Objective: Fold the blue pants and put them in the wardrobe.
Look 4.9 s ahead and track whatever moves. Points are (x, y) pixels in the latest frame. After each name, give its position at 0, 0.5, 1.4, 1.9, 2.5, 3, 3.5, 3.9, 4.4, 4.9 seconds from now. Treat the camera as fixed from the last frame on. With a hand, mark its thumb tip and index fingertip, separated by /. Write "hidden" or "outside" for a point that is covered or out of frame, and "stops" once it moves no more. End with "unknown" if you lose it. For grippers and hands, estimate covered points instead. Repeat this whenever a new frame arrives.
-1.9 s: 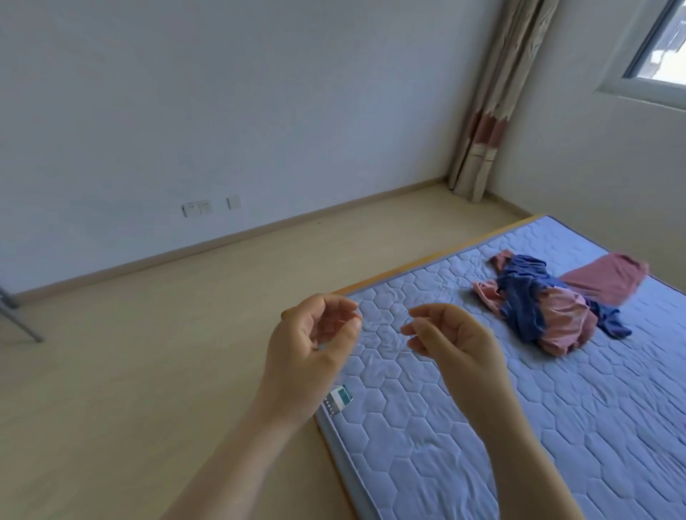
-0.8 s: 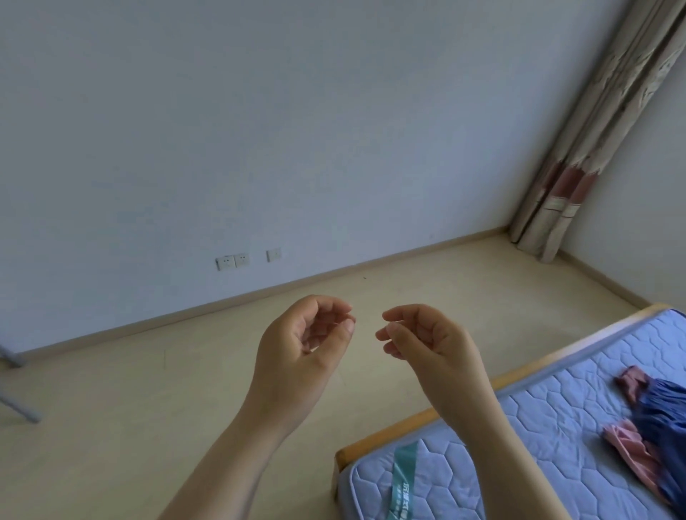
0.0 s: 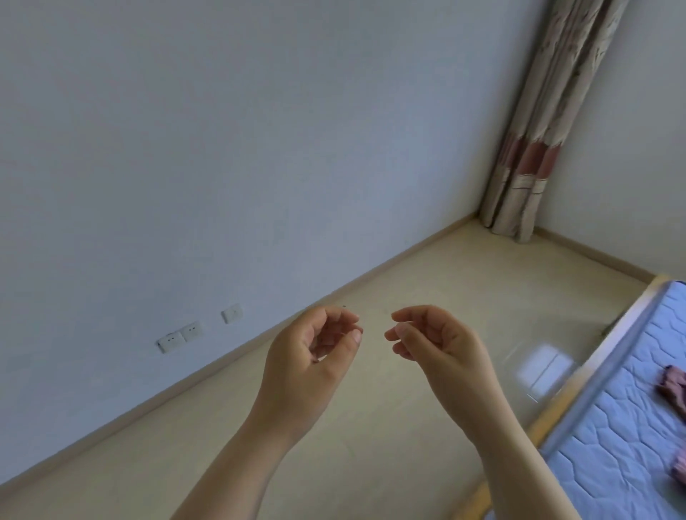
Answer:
left hand: (357, 334)/(360, 324) (416, 226)/(419, 219) (594, 203)/(601, 196) (635, 174)/(639, 177) outside outside outside outside outside outside
right hand: (402, 328)/(394, 318) (443, 244)/(441, 236) (617, 222)/(619, 217) (641, 204)/(642, 201) outside outside outside outside outside outside

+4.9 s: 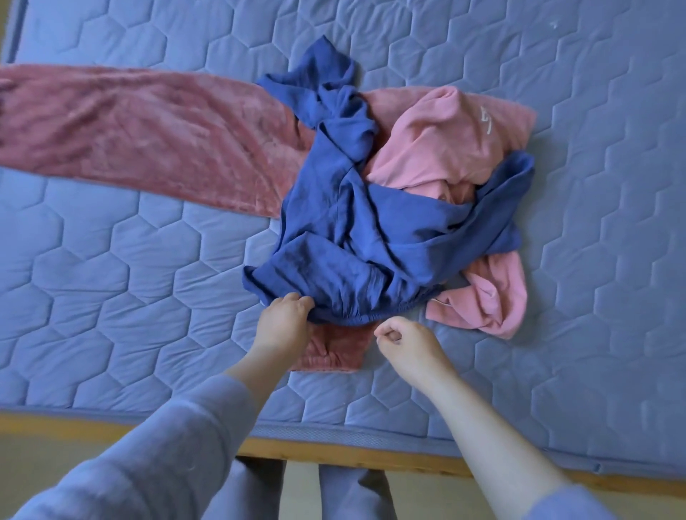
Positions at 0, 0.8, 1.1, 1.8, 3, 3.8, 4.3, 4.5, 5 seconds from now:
blue pants: (354, 225) (393, 199) (448, 129) hidden hidden hidden hidden hidden hidden
left hand: (303, 315)/(308, 305) (292, 243)/(329, 223) unknown
right hand: (382, 336)/(374, 336) (453, 314)/(449, 298) unknown

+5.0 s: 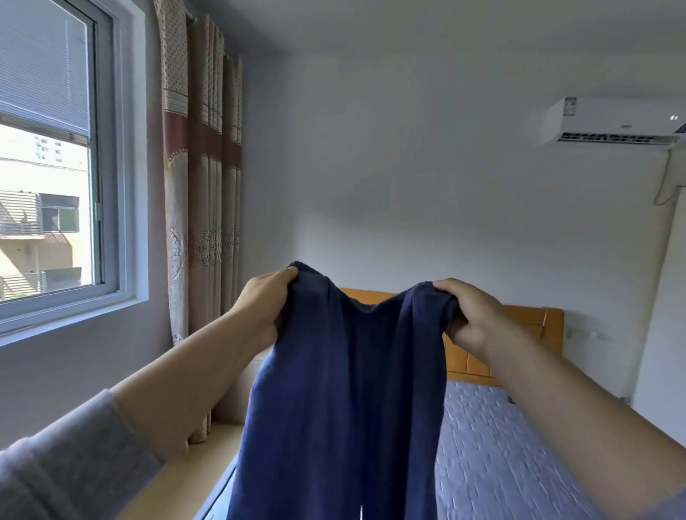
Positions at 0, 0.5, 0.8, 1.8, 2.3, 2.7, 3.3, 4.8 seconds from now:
blue pants: (345, 405) (339, 407) (346, 408) (343, 425) (329, 432) (327, 422) (331, 426) (261, 487)
left hand: (300, 269)/(307, 281) (321, 271)/(323, 287) (337, 288)/(341, 302) (313, 304)/(324, 323) (350, 340)/(342, 327) (347, 300)/(344, 302) (297, 334)/(308, 313) (297, 333)/(287, 327)
right hand: (430, 284)/(430, 285) (400, 300)/(389, 284) (378, 291)/(375, 299) (371, 329)/(382, 341) (381, 329)/(387, 334) (371, 340)/(371, 335) (372, 321)/(370, 306) (327, 495)/(324, 507)

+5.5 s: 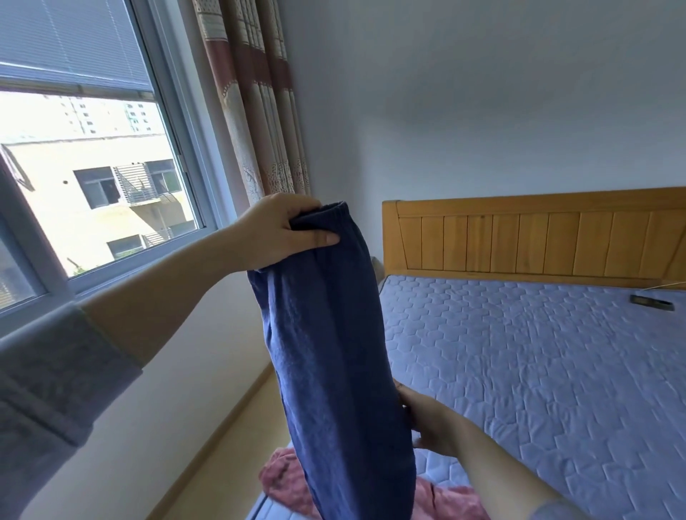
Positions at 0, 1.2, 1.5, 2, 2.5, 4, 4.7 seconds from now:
blue pants: (341, 375) (660, 472) outside outside outside outside outside
left hand: (336, 233)/(330, 232) (542, 333)/(528, 340) (546, 376)/(530, 383) (295, 463)/(293, 471) outside outside outside
right hand: (382, 376)/(369, 403) outside outside (458, 481)/(447, 474) (328, 500)/(319, 497) outside outside

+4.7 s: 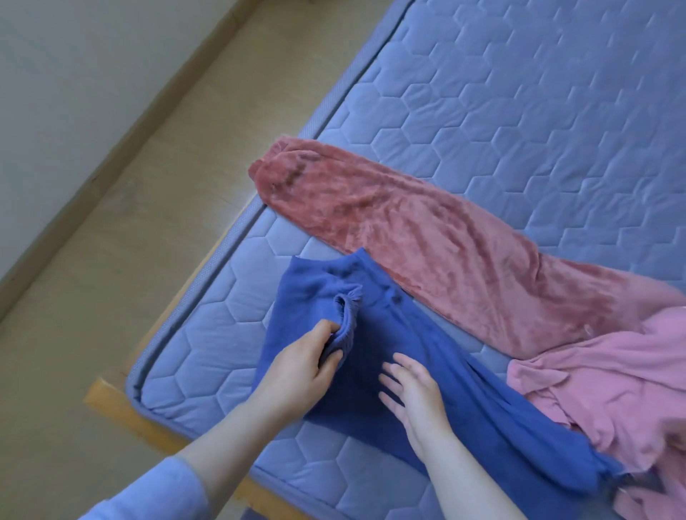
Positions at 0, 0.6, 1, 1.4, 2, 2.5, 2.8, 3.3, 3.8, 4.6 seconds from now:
blue pants: (407, 375) (418, 385) (439, 392) (435, 393) (433, 393) (428, 394) (426, 390) (454, 406) (499, 433) (492, 433)
left hand: (338, 349)/(338, 339) (375, 375)/(373, 375) (447, 394)/(452, 393) (503, 405)/(503, 394) (454, 441)/(455, 439) (502, 406)/(504, 387) (503, 402)/(515, 388) (554, 445)/(559, 444) (641, 411)/(629, 409) (634, 396)/(621, 392)
right hand: (394, 369)/(392, 354) (434, 393)/(431, 382) (526, 436)/(518, 419) (560, 460)/(565, 432) outside (572, 496)/(595, 461) (583, 479)/(591, 463) (604, 479)/(607, 485) (604, 490)/(612, 493) (596, 515)/(606, 506)

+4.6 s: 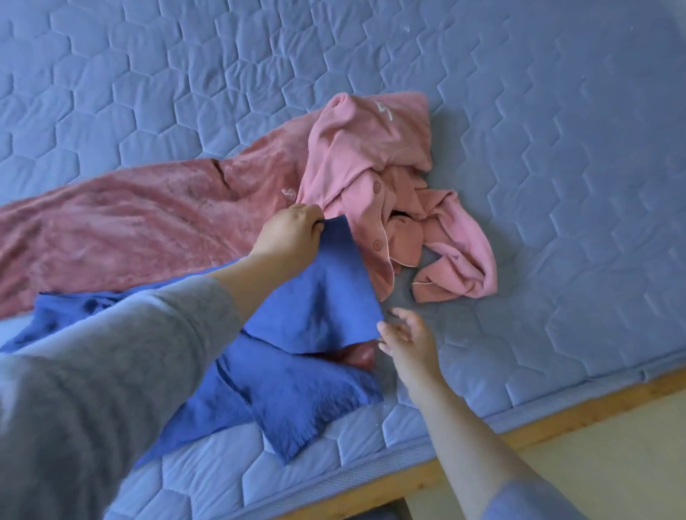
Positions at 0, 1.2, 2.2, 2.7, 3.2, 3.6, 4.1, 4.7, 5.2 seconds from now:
blue pants: (230, 348) (171, 345) (189, 343) (197, 354) (191, 349) (194, 339) (190, 335) (223, 332) (228, 325)
left hand: (314, 219)/(315, 222) (52, 341)/(49, 356) (218, 394)/(217, 380) (199, 411)/(199, 410) (221, 296)/(218, 273) (217, 271)/(212, 274) (277, 256)/(271, 254) (337, 234)/(337, 235) (334, 235)/(334, 229)
right hand: (379, 325)/(385, 312) (113, 431)/(111, 441) (332, 347)/(317, 331) (359, 357)/(347, 358) (326, 257)/(325, 233) (336, 232)/(347, 232) (351, 262)/(367, 275) (367, 310)/(374, 318) (383, 310)/(396, 308)

